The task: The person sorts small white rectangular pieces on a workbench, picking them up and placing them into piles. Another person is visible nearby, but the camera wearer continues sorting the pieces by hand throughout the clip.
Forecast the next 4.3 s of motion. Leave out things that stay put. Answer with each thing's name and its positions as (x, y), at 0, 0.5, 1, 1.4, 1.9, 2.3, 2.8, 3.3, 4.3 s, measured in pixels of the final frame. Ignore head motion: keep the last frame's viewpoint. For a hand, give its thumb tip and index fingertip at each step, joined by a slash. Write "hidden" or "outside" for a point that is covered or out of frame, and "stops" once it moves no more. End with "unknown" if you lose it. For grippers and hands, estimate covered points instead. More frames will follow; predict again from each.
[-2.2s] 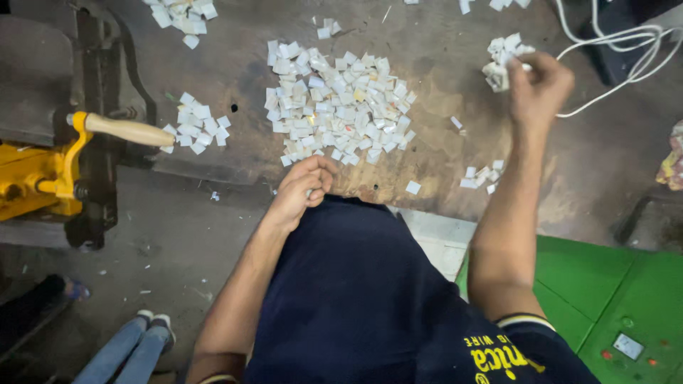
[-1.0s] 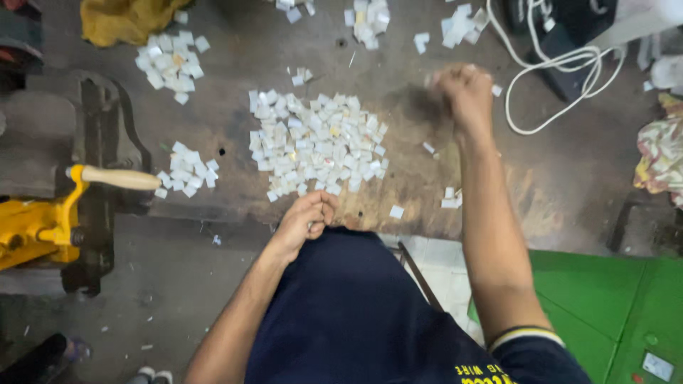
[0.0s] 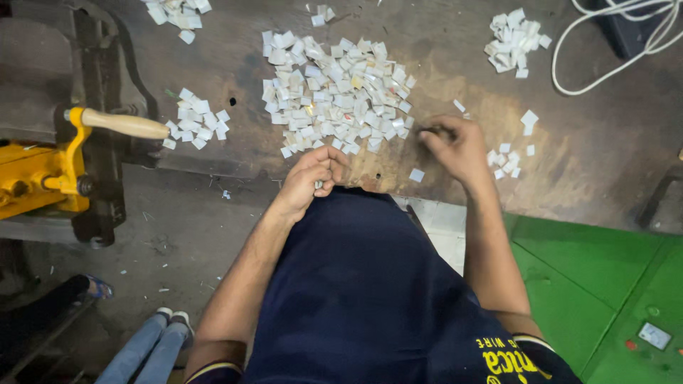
handful of small white pieces: (318, 185) (318, 189) (319, 186) (321, 187) (324, 188) (326, 191) (344, 183) (346, 182) (350, 179)
left hand: (329, 176)/(345, 164) (326, 181)/(342, 167) (327, 179)/(344, 165) (331, 180)/(348, 167) (334, 181)/(350, 167) (336, 182)/(352, 169) (349, 160)/(365, 165) (349, 159)/(371, 160) (353, 160)/(373, 155)
right hand: (424, 132)/(425, 123) (402, 130)/(406, 126) (421, 132)/(419, 129) (405, 140)/(412, 137) (423, 136)/(422, 136) (409, 140)/(416, 134) (412, 125)/(418, 115) (387, 151)/(390, 146) (393, 161)/(389, 161)

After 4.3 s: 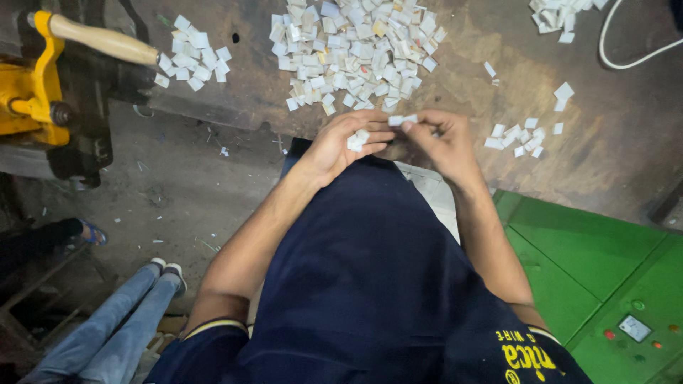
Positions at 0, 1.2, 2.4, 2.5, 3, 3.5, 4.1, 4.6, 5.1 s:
handful of small white pieces: (357, 140) (351, 137) (347, 133) (347, 132) (340, 130) stops
narrow cream piece: hidden hidden hidden hidden (438, 52) (439, 51) (511, 36) stops
left hand: (363, 118)/(385, 116) (355, 118)/(378, 115) (349, 114)/(372, 112) (351, 115)/(374, 113) (343, 113)/(365, 111) (349, 106)/(372, 105) (348, 101)/(372, 100) (344, 104)/(368, 105) (343, 107)/(367, 106)
right hand: (407, 124)/(402, 124) (433, 70)/(440, 60) (510, 128)/(512, 124) (496, 116)/(500, 111) (438, 58)/(449, 55) (446, 56)/(456, 52) (412, 108)/(415, 107) (423, 100)/(429, 94) (433, 110)/(437, 100)

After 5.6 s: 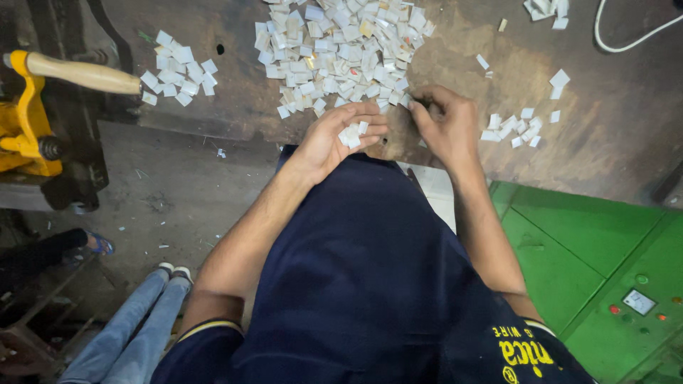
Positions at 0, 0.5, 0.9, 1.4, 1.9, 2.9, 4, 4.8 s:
handful of small white pieces: (352, 134) (348, 137) (348, 140) (349, 141) (345, 143) (338, 143) (344, 140) (344, 142)
left hand: (352, 108)/(377, 109) (349, 116)/(372, 112) (347, 117)/(372, 114) (347, 119)/(370, 115) (342, 122)/(367, 117) (335, 122)/(358, 117) (342, 116)/(366, 114) (326, 107)/(370, 106)
right hand: (410, 107)/(414, 101) (454, 115)/(442, 113) (398, 102)/(403, 95) (418, 100)/(418, 96) (408, 108)/(417, 108) (409, 92)/(416, 79) (385, 120)/(386, 119) (336, 148)/(337, 134)

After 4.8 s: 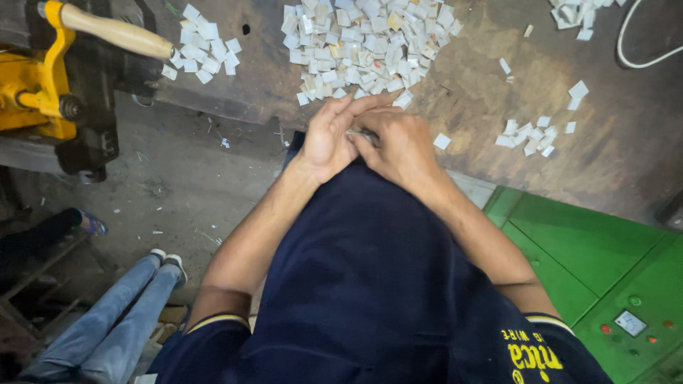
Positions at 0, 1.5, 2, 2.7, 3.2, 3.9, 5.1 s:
handful of small white pieces: (361, 134) (335, 141) (334, 132) (342, 129) (334, 128) (337, 127) (342, 130)
left hand: (346, 97)/(389, 100) (346, 114)/(367, 106) (345, 115)/(356, 117) (352, 103)/(373, 109) (343, 101)/(365, 105) (347, 101)/(368, 106) (351, 106)/(372, 109)

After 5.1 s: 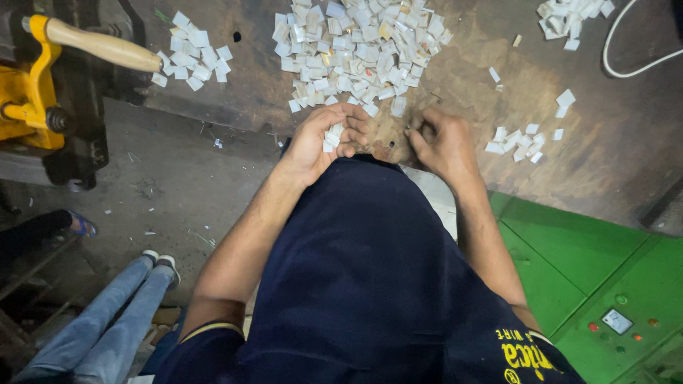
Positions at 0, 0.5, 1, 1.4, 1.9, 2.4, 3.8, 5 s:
handful of small white pieces: (333, 138) (336, 139) (333, 142) (346, 139) (340, 134) (321, 133) hidden (316, 110)
small bunch of white pieces: hidden (441, 119) (437, 123) (447, 126) (459, 130) hidden hidden hidden
left hand: (341, 113)/(362, 116) (345, 115)/(366, 119) (341, 117)/(363, 116) (349, 112)/(383, 106) (343, 107)/(371, 108) (324, 105)/(330, 125) (312, 86)/(328, 101) (302, 61)/(351, 72)
right hand: (411, 134)/(415, 125) (417, 113)/(422, 110) (407, 118)/(413, 115) (388, 145)/(388, 138) (430, 117)/(433, 116) (404, 113)/(409, 99) (393, 83)/(405, 66) (422, 81)/(423, 78)

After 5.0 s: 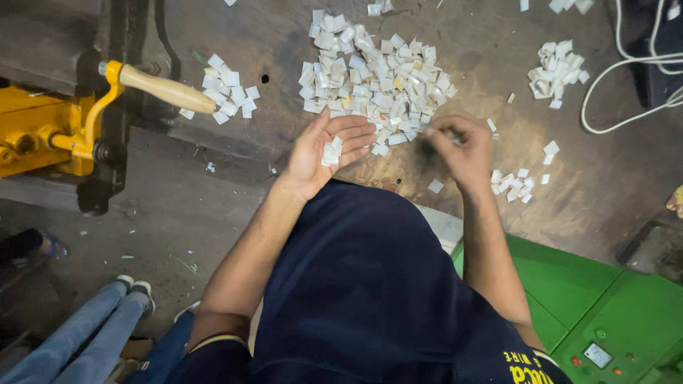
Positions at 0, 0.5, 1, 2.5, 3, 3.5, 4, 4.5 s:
white rectangular piece: hidden (423, 134) (473, 98) (476, 104) stops
left hand: (323, 108)/(365, 120) (327, 111)/(367, 125) (330, 114)/(367, 127) (333, 113)/(370, 129) (335, 116)/(371, 131) (333, 116)/(370, 131) (327, 117)/(365, 129) (337, 119)/(373, 131)
right hand: (428, 131)/(429, 128) (428, 137)/(424, 140) (481, 105)/(484, 103) (432, 172)/(429, 149) (433, 160)/(438, 155) (420, 171)/(430, 165) (428, 145)/(430, 146) (433, 156)/(431, 158)

